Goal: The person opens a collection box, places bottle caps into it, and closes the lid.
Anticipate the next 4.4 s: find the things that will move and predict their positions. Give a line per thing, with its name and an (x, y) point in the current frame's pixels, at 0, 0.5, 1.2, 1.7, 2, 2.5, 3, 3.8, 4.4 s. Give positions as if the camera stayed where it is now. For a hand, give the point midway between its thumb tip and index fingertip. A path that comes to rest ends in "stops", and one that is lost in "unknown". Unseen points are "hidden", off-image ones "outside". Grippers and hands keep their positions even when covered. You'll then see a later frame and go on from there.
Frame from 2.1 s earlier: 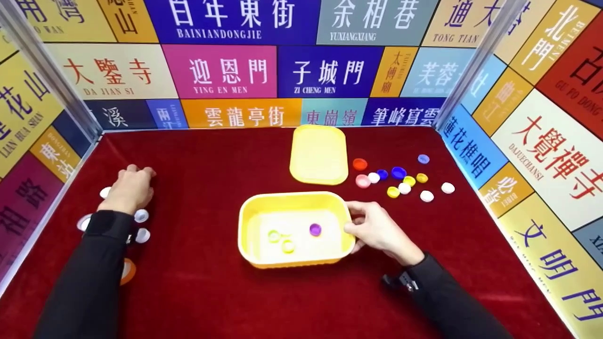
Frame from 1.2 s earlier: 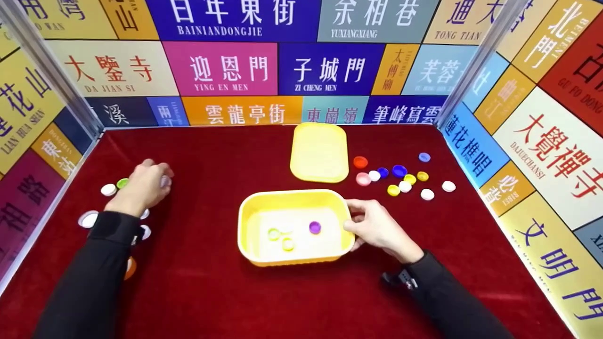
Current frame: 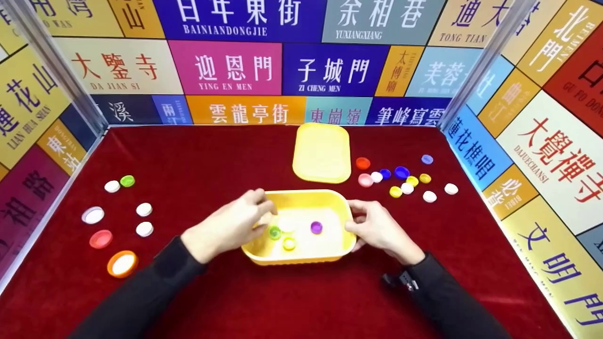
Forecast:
small white bottle cap: (144, 209) (144, 209) (144, 209) (144, 209) (148, 208) (154, 206) (159, 204) (233, 198) (265, 238)
left hand: (276, 215) (276, 220) (270, 210) (232, 193) (197, 190) (165, 200) (168, 199) (247, 195) (279, 232)

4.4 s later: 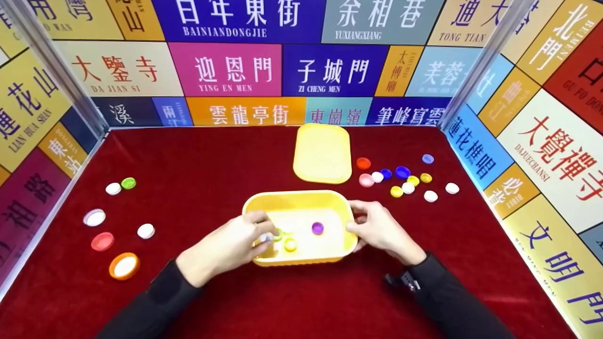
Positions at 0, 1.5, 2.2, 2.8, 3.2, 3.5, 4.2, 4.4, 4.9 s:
small white bottle cap: (146, 231) (146, 231) hidden hidden (154, 227) (161, 220) (210, 201) (235, 204) (277, 228)
left hand: (280, 233) (271, 222) (214, 192) (171, 217) (167, 223) (174, 218) (225, 198) (249, 200) (288, 226)

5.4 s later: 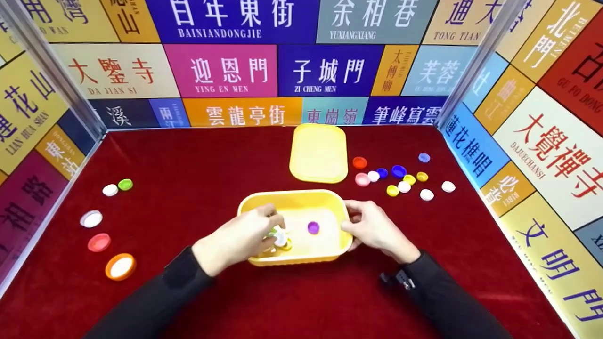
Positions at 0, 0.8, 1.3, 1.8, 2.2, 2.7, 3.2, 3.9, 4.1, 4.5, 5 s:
small white bottle cap: (257, 227) (257, 227) (257, 227) (257, 227) (257, 227) (257, 227) (257, 227) (257, 227) (265, 226) (282, 223) (293, 221)
large orange cap with white liner: (121, 266) (121, 266) (121, 266) (128, 265) (131, 263) (145, 256) (176, 233) (244, 205) (261, 210) (267, 216) (265, 218)
left hand: (285, 230) (256, 220) (218, 220) (175, 238) (153, 251) (162, 249) (191, 227) (257, 200) (273, 207) (281, 211) (275, 206)

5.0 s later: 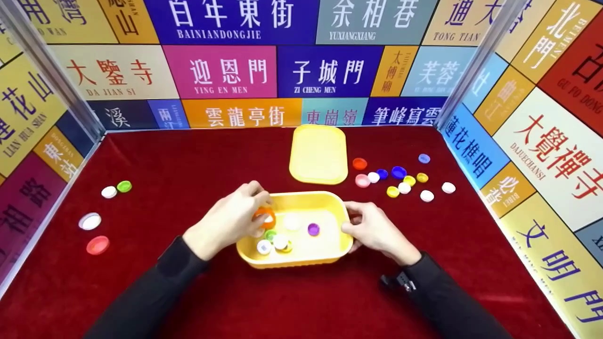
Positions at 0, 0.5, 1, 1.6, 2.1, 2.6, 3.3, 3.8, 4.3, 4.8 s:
small white bottle cap: (109, 192) (109, 192) (109, 192) hidden hidden (121, 194) (143, 185) (182, 181) (229, 196) (261, 223)
left hand: (275, 207) (248, 185) (194, 177) (146, 179) (128, 186) (124, 186) (155, 179) (195, 175) (245, 193) (274, 220)

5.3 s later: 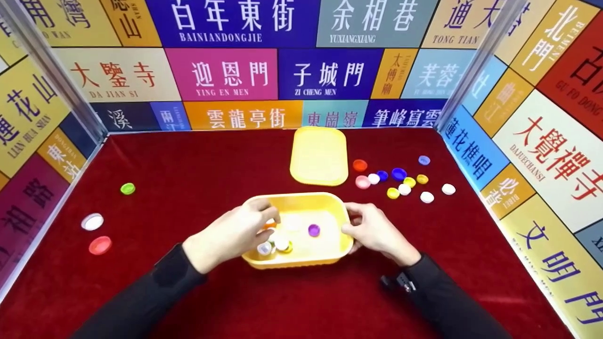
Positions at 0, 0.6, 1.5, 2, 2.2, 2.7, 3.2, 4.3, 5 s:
green bottle cap: (127, 188) (127, 188) (127, 188) hidden hidden hidden (154, 189) (234, 195) (258, 237)
left hand: (281, 222) (270, 209) (196, 177) (167, 178) (161, 181) (153, 186) (165, 186) (248, 192) (271, 223)

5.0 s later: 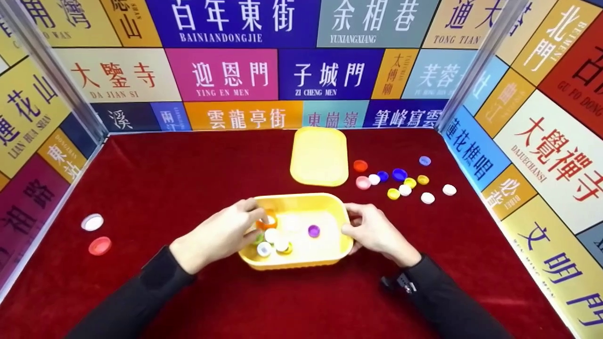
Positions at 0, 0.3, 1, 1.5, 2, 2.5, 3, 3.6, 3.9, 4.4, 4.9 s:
large white bottle cap: (92, 222) (92, 222) (92, 222) (97, 219) (102, 216) (111, 211) (137, 200) (190, 194) (226, 202) (258, 226) (267, 237)
left hand: (270, 224) (265, 217) (169, 188) (121, 203) (108, 213) (120, 205) (152, 194) (208, 189) (241, 198) (273, 224) (279, 229)

